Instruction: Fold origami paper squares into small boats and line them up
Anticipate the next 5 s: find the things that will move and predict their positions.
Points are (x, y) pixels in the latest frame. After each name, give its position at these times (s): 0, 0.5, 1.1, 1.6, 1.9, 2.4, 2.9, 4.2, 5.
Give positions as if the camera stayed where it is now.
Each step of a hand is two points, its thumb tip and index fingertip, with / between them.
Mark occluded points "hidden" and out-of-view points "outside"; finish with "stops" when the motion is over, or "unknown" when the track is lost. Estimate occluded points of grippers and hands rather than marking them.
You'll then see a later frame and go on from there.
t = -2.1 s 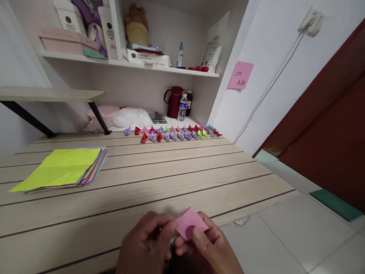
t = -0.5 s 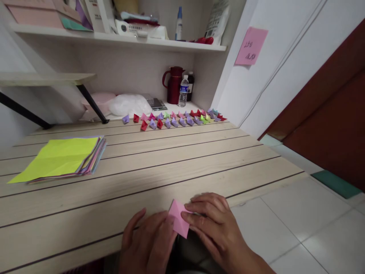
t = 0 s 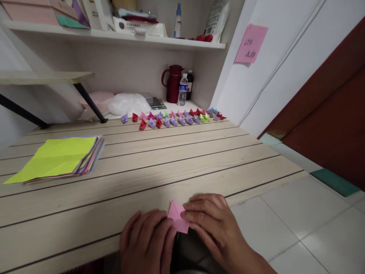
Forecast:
folded pink origami paper: (178, 216) (178, 213) (176, 211) (178, 211) (176, 211) (173, 223) (179, 173) (152, 135) (155, 139)
left hand: (165, 231)/(172, 222) (169, 222)/(170, 218) (169, 212)/(166, 212) (169, 222)/(176, 206) (167, 228)/(175, 208) (158, 244)/(173, 221) (135, 189)/(144, 178) (148, 137)/(149, 146) (154, 138)/(154, 146)
right hand: (192, 222)/(181, 215) (186, 209)/(186, 212) (179, 205)/(189, 209) (186, 203)/(188, 204) (190, 239)/(180, 213) (184, 226)/(173, 219) (177, 180)/(183, 186) (151, 134)/(159, 143) (158, 132)/(153, 131)

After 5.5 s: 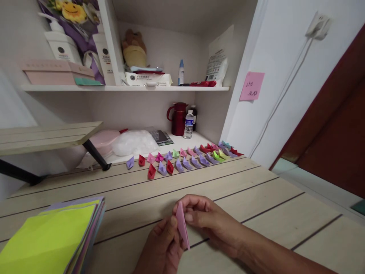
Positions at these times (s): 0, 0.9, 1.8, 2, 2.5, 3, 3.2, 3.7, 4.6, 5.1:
folded pink origami paper: (182, 224) (180, 222) (185, 218) (185, 219) (181, 222) (180, 220) (178, 221) (175, 222) (177, 216) (179, 220)
left hand: (178, 216)/(182, 222) (177, 216)/(177, 222) (189, 232)/(184, 204) (184, 227)/(182, 206) (178, 223)/(178, 206) (174, 218)/(180, 211) (176, 219)/(179, 213) (174, 217)/(172, 225) (184, 227)/(182, 244) (186, 230)/(191, 234)
right hand: (185, 218)/(178, 213) (178, 227)/(177, 206) (192, 218)/(188, 219) (190, 221)/(188, 222) (183, 224)/(181, 219) (179, 223)/(180, 228) (178, 228)/(175, 217) (177, 227)/(181, 228) (179, 220)/(189, 225) (186, 218)/(193, 224)

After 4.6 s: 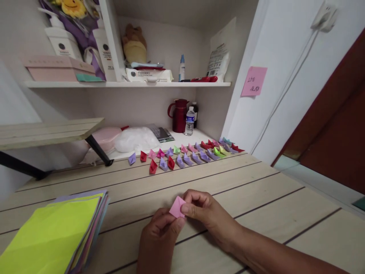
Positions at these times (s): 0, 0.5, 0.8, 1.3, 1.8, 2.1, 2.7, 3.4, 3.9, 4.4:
folded pink origami paper: (178, 208) (180, 211) (178, 205) (182, 199) (181, 196) (179, 201) (176, 209) (177, 209) (177, 204) (181, 205)
left hand: (185, 218)/(183, 234) (187, 220)/(191, 224) (181, 214)/(177, 209) (183, 215)/(187, 216) (175, 212)/(179, 215) (177, 213)/(181, 219) (169, 210)/(179, 222) (171, 211)/(177, 233) (172, 211)/(182, 221) (170, 212)/(194, 223)
right hand: (180, 211)/(189, 216) (186, 208)/(194, 215) (184, 203)/(191, 207) (185, 199)/(186, 203) (185, 195)/(185, 200) (183, 198)/(183, 206) (182, 202)/(181, 211) (182, 203)/(181, 211) (181, 197)/(183, 208) (181, 201)/(184, 211)

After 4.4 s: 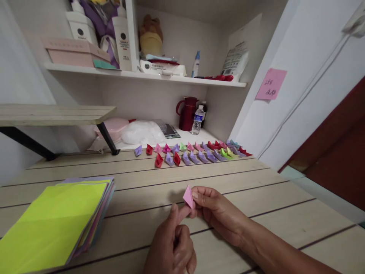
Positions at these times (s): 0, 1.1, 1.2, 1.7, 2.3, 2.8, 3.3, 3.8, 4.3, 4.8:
folded pink origami paper: (189, 197) (183, 203) (182, 203) (182, 204) (185, 210) (183, 207) (181, 209) (189, 211) (184, 207) (185, 208)
left hand: (179, 203)/(201, 217) (180, 203)/(181, 218) (177, 204)/(180, 218) (181, 202)/(177, 221) (179, 204)/(182, 229) (188, 207)/(190, 218) (186, 206)/(180, 219) (187, 207)/(185, 230) (180, 202)/(170, 236) (188, 207)/(186, 229)
right hand: (190, 194)/(192, 204) (188, 202)/(183, 199) (188, 203)/(183, 199) (187, 219)/(183, 183) (191, 216)/(182, 190) (192, 212)/(179, 202) (191, 218)/(179, 205) (189, 223)/(180, 197) (190, 208)/(185, 201) (185, 224)/(182, 190)

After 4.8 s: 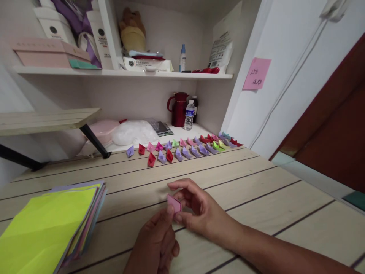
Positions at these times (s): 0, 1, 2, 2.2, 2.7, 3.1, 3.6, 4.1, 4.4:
folded pink origami paper: (174, 205) (170, 204) (174, 202) (175, 198) (178, 210) (174, 208) (180, 198) (175, 199) (171, 198)
left hand: (176, 204)/(176, 225) (174, 205)/(173, 206) (175, 204)/(174, 205) (176, 206)/(169, 205) (179, 206)/(178, 212) (177, 204)/(175, 215) (186, 210)/(184, 208) (181, 207)/(182, 212) (166, 197)/(169, 195)
right hand: (175, 220)/(170, 188) (171, 224)/(168, 193) (175, 207)/(174, 200) (176, 198)/(179, 199) (175, 204)/(178, 216) (172, 201)/(178, 214) (180, 190)/(183, 209) (177, 188)/(181, 210) (177, 196)/(179, 207)

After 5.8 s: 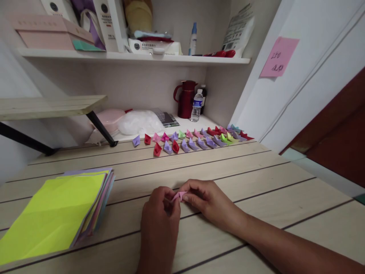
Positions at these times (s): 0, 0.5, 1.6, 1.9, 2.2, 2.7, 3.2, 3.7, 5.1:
folded pink origami paper: (179, 196) (183, 196) (182, 191) (184, 193) (183, 194) (186, 193) (191, 187) (188, 188) (184, 191)
left hand: (176, 198)/(175, 197) (175, 198)/(181, 201) (177, 192)/(175, 193) (179, 196)/(179, 196) (179, 196)/(179, 195) (184, 199)/(184, 199) (179, 194)/(180, 200) (190, 203)/(182, 197) (182, 192)/(182, 192)
right hand: (180, 195)/(178, 199) (182, 195)/(186, 197) (183, 199)/(177, 178) (188, 200)/(176, 183) (189, 201)/(177, 196) (189, 198)/(179, 194) (191, 185)/(188, 183) (194, 192)/(185, 186) (194, 193)/(187, 192)

